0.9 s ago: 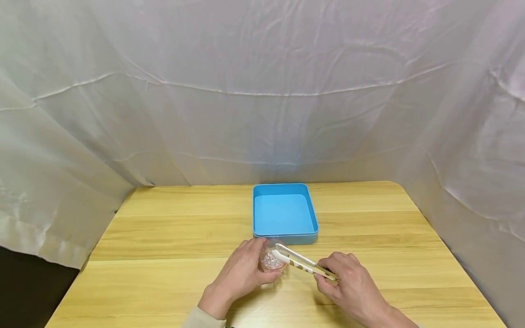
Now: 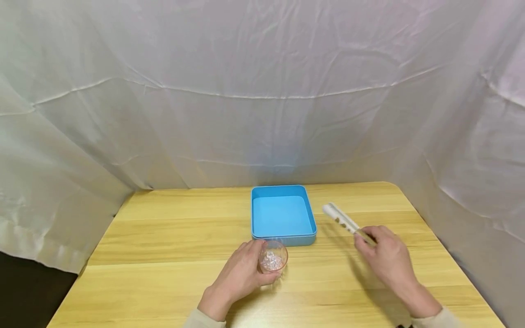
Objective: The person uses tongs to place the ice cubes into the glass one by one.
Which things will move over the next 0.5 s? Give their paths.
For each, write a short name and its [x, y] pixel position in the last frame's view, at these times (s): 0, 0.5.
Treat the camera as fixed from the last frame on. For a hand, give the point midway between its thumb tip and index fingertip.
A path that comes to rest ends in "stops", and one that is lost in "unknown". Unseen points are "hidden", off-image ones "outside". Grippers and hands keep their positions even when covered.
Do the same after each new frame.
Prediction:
white and gold tongs: [350, 225] [402, 227]
right hand: [359, 236] [409, 235]

